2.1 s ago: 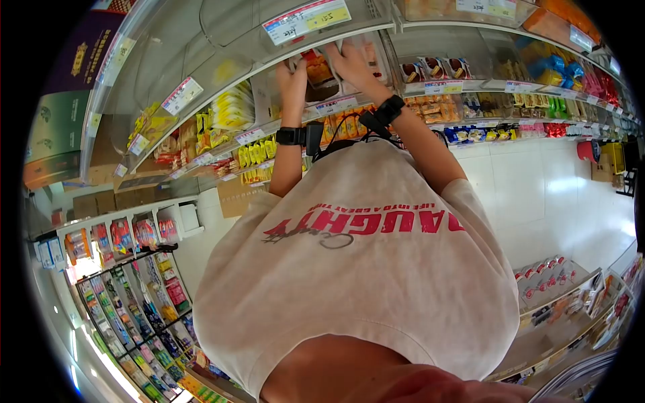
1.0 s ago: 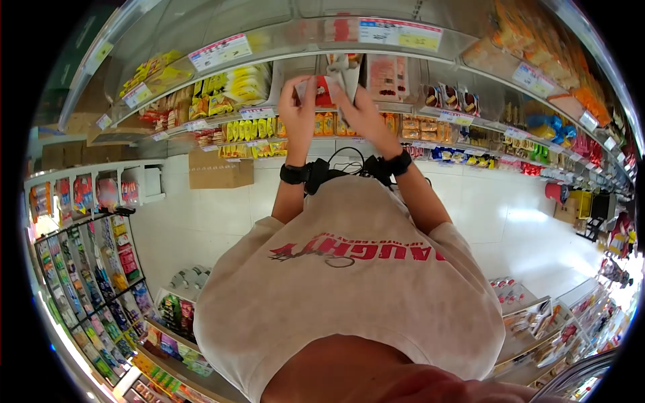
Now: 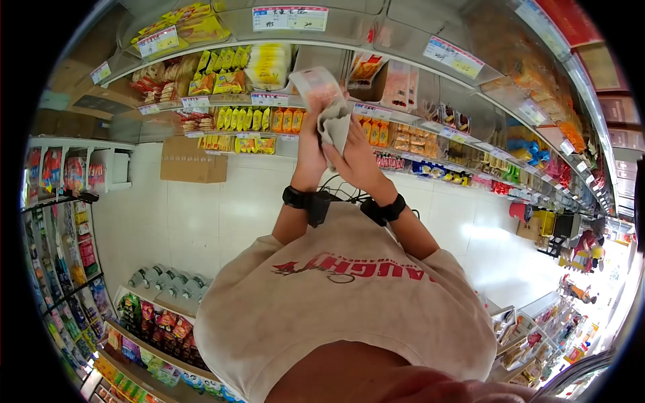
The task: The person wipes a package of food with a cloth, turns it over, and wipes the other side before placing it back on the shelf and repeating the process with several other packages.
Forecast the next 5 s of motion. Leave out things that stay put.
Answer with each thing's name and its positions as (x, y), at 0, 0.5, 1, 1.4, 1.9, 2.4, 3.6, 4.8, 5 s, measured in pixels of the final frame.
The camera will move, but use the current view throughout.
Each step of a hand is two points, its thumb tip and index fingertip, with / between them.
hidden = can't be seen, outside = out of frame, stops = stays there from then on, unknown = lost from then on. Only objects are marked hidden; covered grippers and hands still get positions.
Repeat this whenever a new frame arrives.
grey cleaning cloth: (336, 125) (433, 137) (477, 159) (496, 168) (468, 188) (464, 185) (418, 127) (401, 91) (422, 79)
red and white snack packet: (319, 93) (400, 111) (445, 147) (456, 165) (456, 157) (441, 156) (387, 122) (406, 86) (406, 86)
left hand: (316, 101)/(335, 90) (419, 132)/(413, 129) (455, 179)/(450, 170) (464, 196)/(459, 184) (478, 189)/(468, 178) (456, 184)/(453, 174) (381, 145)/(382, 123) (379, 69)/(376, 62) (382, 62)/(372, 52)
right hand: (327, 147)/(326, 126) (418, 145)/(413, 143) (471, 162)/(462, 155) (499, 165)/(490, 156) (460, 200)/(464, 185) (463, 193)/(455, 186) (406, 129)/(401, 126) (401, 101)/(403, 98) (420, 75)/(415, 67)

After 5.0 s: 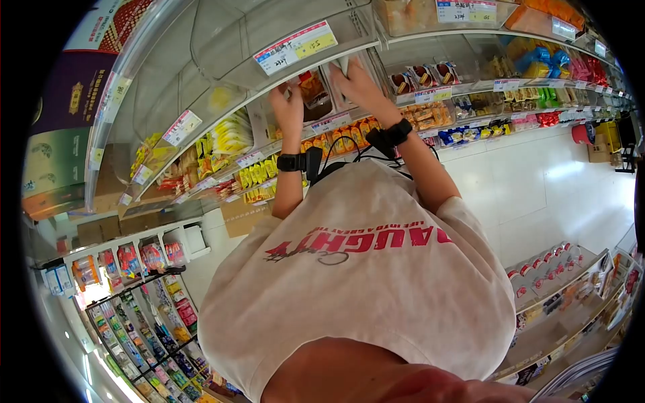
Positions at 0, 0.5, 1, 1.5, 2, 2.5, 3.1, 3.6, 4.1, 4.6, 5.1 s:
grey cleaning cloth: (342, 68) (343, 70) (288, 114) (302, 166) (348, 140) (400, 127) (465, 120) (440, 163) (452, 120) (417, 97) (329, 158)
red and white snack packet: (311, 88) (309, 93) (285, 140) (289, 155) (322, 147) (371, 137) (393, 137) (412, 136) (411, 152) (372, 143) (319, 116)
left hand: (296, 82)/(287, 77) (305, 92)/(302, 91) (250, 138)/(257, 128) (267, 158)/(277, 154) (292, 141)/(305, 139) (357, 124)/(358, 125) (465, 139)/(465, 136) (416, 144)/(424, 136) (404, 145)/(412, 135) (349, 149)/(366, 132) (281, 140)/(307, 115)
right hand: (330, 68)/(330, 61) (329, 69)/(326, 68) (277, 130)/(281, 118) (300, 155)/(303, 140) (340, 144)/(349, 137) (392, 160)/(388, 149) (470, 133)/(461, 115) (442, 173)/(438, 174) (441, 131)/(434, 119) (402, 104)/(396, 93) (347, 177)/(327, 150)

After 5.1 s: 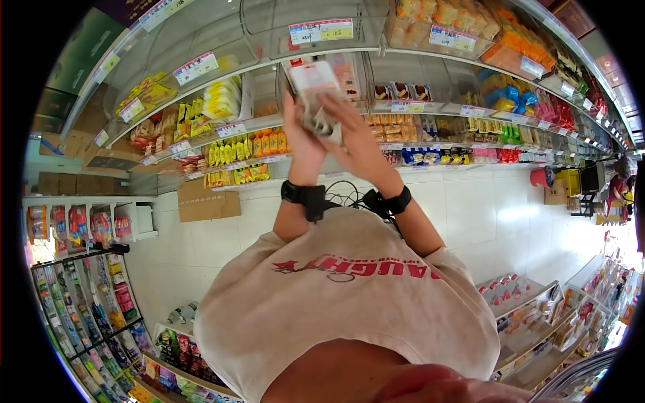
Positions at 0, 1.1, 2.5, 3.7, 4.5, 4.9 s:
grey cleaning cloth: (322, 119) (418, 117) (351, 125) (353, 65) (336, 66) (327, 67)
red and white snack packet: (316, 93) hidden (320, 106) (336, 78) (347, 76) (329, 80)
left hand: (287, 95)/(312, 85) (411, 137)/(413, 129) (325, 119)/(327, 116) (331, 79)/(328, 76) (293, 63)/(285, 55) (281, 76)/(280, 73)
right hand: (332, 139)/(323, 111) (420, 125)/(414, 104) (338, 135)/(340, 136) (349, 70)/(358, 59) (305, 57)/(307, 52) (320, 57)/(320, 58)

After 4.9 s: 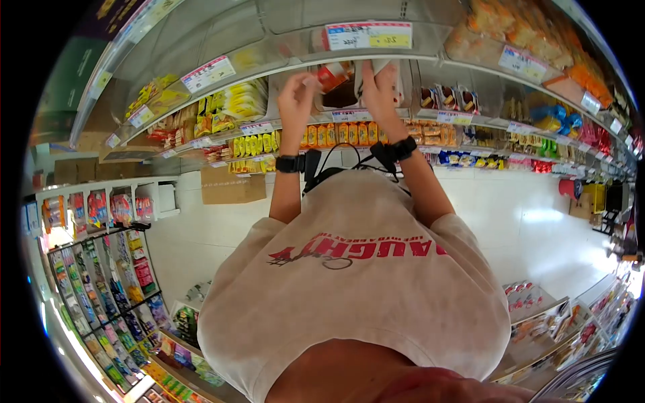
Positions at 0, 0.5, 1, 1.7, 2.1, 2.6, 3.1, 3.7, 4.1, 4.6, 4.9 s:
grey cleaning cloth: (371, 73) (314, 113) (301, 138) (398, 146) (423, 154) (431, 176) (474, 152) (438, 128) (401, 101) (375, 113) (437, 152)
red and white snack packet: (371, 84) (342, 90) (333, 131) (365, 153) (386, 153) hidden hidden hidden hidden hidden hidden
red and white snack packet: (333, 77) (305, 129) (301, 123) (336, 141) (357, 146) (402, 144) (414, 167) (378, 106) (378, 93) (384, 79) (382, 80)
left hand: (314, 80)/(313, 74) (276, 108)/(272, 102) (279, 125)/(304, 117) (343, 150)/(342, 138) (377, 168)/(358, 149) (410, 181)/(421, 172) (425, 181)/(420, 178) (378, 124)/(385, 124) (370, 108)/(375, 101) (375, 86)/(378, 83) (403, 141)/(404, 146)
right hand: (363, 61)/(362, 59) (307, 119)/(315, 110) (295, 155)/(295, 133) (395, 140)/(385, 146) (404, 162)/(405, 154) (420, 188)/(413, 174) (459, 164)/(451, 142) (421, 140)/(417, 126) (389, 109)/(388, 103) (384, 123)/(382, 100) (431, 161)/(428, 154)

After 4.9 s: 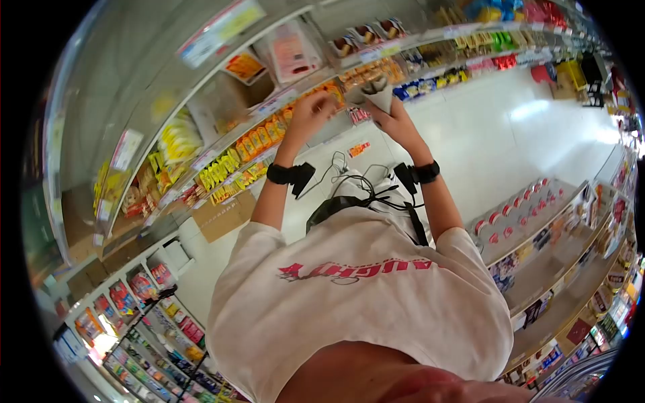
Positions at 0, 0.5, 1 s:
grey cleaning cloth: (372, 94) (435, 168) (420, 189)
left hand: (332, 101)/(337, 105) (371, 146)/(371, 149) (356, 146)/(355, 148)
right hand: (369, 107)/(364, 101) (434, 165)/(428, 169) (415, 186)/(415, 187)

